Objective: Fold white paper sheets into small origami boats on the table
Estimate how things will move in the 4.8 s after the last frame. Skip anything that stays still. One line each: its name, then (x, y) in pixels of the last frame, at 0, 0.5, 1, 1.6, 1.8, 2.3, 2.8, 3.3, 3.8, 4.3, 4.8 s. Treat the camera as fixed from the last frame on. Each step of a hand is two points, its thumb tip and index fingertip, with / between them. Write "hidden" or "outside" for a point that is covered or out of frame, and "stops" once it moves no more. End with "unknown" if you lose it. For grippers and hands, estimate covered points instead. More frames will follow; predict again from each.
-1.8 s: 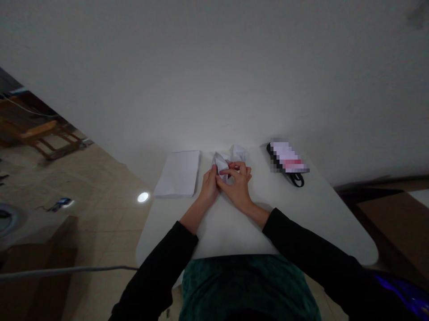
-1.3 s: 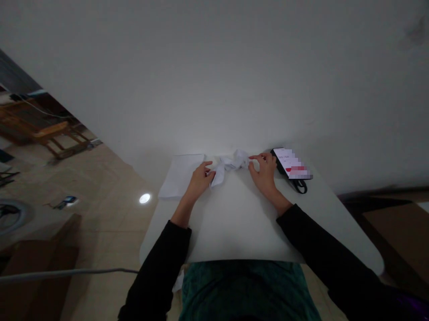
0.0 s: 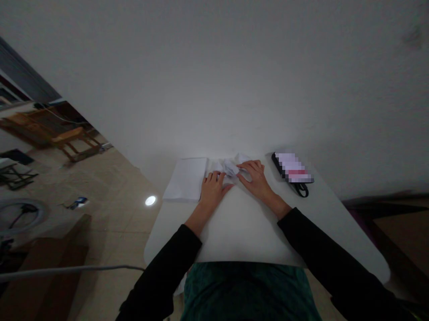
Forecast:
white paper boat: (217, 168) (225, 162) (231, 160) (232, 160) (230, 161) (231, 164) (231, 164) (231, 164) (231, 164) hidden hidden
white paper boat: (230, 168) (238, 166) (247, 161) (247, 162) (244, 163) (245, 161) (245, 161) (245, 161) (245, 161) hidden hidden
white paper boat: (245, 161) (250, 162) (262, 158) (259, 158) (257, 158) (259, 159) stops
white paper sheet: (186, 178) (186, 178) (186, 178) (186, 178) (186, 178) (186, 178) (185, 176) (187, 171) (183, 161) (224, 160) (237, 175)
left hand: (232, 185)/(226, 174) (240, 177)/(234, 166) (245, 173)/(240, 161) (247, 173)/(244, 162) (234, 169)/(233, 159) (196, 172)/(188, 165) (205, 178)/(195, 171) (195, 176)/(194, 178) (182, 166)/(179, 168) (205, 158)/(206, 163) (222, 172)/(217, 176)
right hand: (240, 173)/(237, 167) (251, 173)/(247, 173) (261, 169)/(258, 164) (249, 171)/(247, 168) (252, 169)/(249, 167) (250, 168)/(249, 164) (242, 176)/(239, 175) (222, 199)/(223, 201) (222, 199)/(223, 203) (250, 174)/(240, 172) (252, 172)/(250, 174)

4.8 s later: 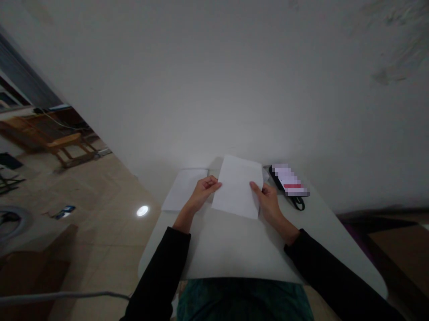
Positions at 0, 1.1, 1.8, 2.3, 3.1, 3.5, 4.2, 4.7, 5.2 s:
white paper sheet: (238, 186) (235, 184) (236, 187) (233, 186) (234, 175) (233, 176) (232, 203) (231, 206) (229, 208)
left hand: (222, 184)/(217, 186) (226, 183)/(227, 184) (225, 184)/(225, 186) (222, 181)/(219, 186) (225, 184)/(224, 177) (224, 182)/(223, 179) (226, 188)/(225, 189) (230, 193)/(229, 193) (231, 191)/(229, 197)
right hand: (251, 184)/(249, 185) (250, 184)/(247, 185) (250, 184)/(248, 187) (251, 183)/(254, 189) (250, 184)/(251, 180) (251, 183)/(257, 189) (251, 185)/(245, 186) (241, 192)/(241, 189) (239, 194)/(238, 191)

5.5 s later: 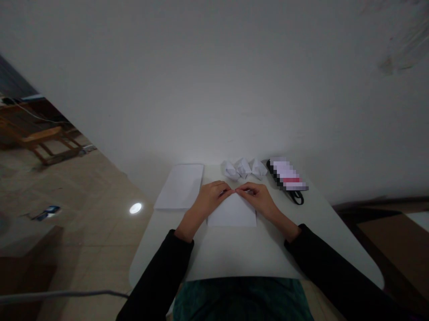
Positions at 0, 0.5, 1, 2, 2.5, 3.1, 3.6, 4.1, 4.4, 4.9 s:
white paper sheet: (232, 210) (228, 208) (229, 210) (237, 209) (237, 187) (237, 190) (237, 186) (242, 182) (240, 173) (239, 173)
left hand: (234, 192)/(232, 195) (231, 191)/(227, 193) (231, 194)/(228, 195) (230, 193)/(227, 195) (225, 177)/(225, 178) (226, 182)/(226, 181) (228, 181)/(220, 184) (230, 187)/(229, 182) (228, 180)/(226, 181) (230, 181)/(224, 174)
right hand: (237, 191)/(236, 193) (239, 191)/(239, 194) (238, 192)/(234, 190) (241, 190)/(240, 192) (242, 186)/(243, 179) (245, 185)/(243, 181) (244, 184)/(248, 187) (248, 186)/(245, 181) (247, 183)/(246, 182) (249, 179)/(259, 165)

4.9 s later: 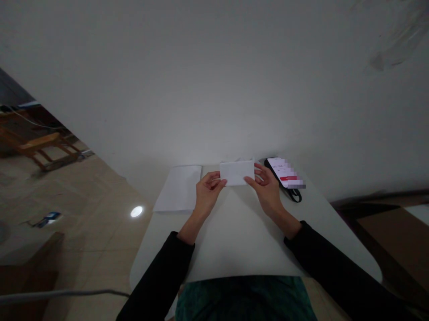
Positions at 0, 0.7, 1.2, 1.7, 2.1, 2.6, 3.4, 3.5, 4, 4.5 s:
white paper sheet: (237, 173) (234, 180) (236, 181) (234, 182) (235, 180) (236, 178) (235, 182) stops
left hand: (228, 181)/(222, 174) (236, 189)/(232, 179) (231, 184)/(231, 174) (220, 176)/(217, 171) (223, 178)/(217, 170) (227, 180)/(219, 175) (222, 176)/(218, 177) (222, 177)/(219, 178) (222, 177)/(217, 180) (222, 177)/(218, 175)
right hand: (246, 178)/(256, 165) (238, 187)/(240, 178) (241, 184)/(241, 179) (240, 186)/(240, 181) (242, 184)/(242, 179) (244, 181)/(250, 165) (242, 186)/(243, 175) stops

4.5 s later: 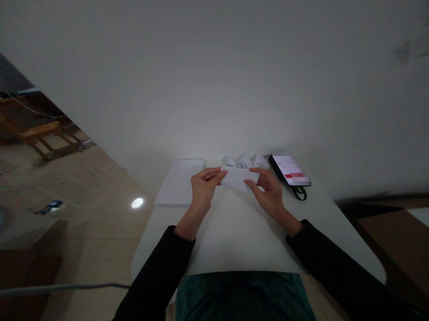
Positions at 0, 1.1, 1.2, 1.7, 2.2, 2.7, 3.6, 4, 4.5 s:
white paper sheet: (239, 179) (239, 181) (239, 181) (243, 199) (244, 200) (247, 191) (251, 186) (247, 194) (242, 203)
left hand: (227, 172)/(222, 169) (225, 170)/(222, 171) (226, 171)/(222, 171) (244, 185)/(240, 186) (244, 187)/(237, 177) (242, 183)/(241, 182) (249, 189)/(246, 194) (237, 180)/(239, 185) (239, 200)/(234, 192)
right hand: (247, 182)/(249, 171) (246, 182)/(249, 172) (247, 182)/(249, 171) (242, 184)/(240, 186) (245, 179)/(246, 184) (259, 173)/(257, 176) (262, 171)/(260, 174) (252, 175)/(253, 178) (243, 185)/(242, 189)

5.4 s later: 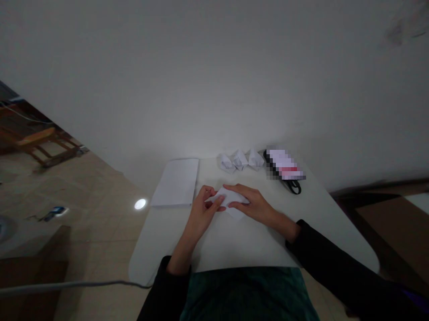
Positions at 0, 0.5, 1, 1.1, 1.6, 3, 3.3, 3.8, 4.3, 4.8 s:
white paper sheet: (230, 203) (231, 205) (232, 204) (231, 204) (229, 195) (225, 211) (224, 215) (224, 215) (224, 214) (227, 212)
left hand: (225, 197)/(216, 197) (222, 195)/(224, 201) (220, 194)/(230, 199) (221, 196)/(229, 198) (224, 198)/(230, 197) (229, 254)/(233, 230) (229, 260)/(234, 238) (235, 252)/(234, 226) (233, 251)/(233, 228) (231, 227)/(238, 218)
right hand: (229, 206)/(224, 185) (229, 207)/(223, 188) (230, 205)/(223, 186) (231, 203)/(224, 187) (232, 200)/(229, 201) (245, 222)/(246, 226) (241, 218)/(249, 224) stops

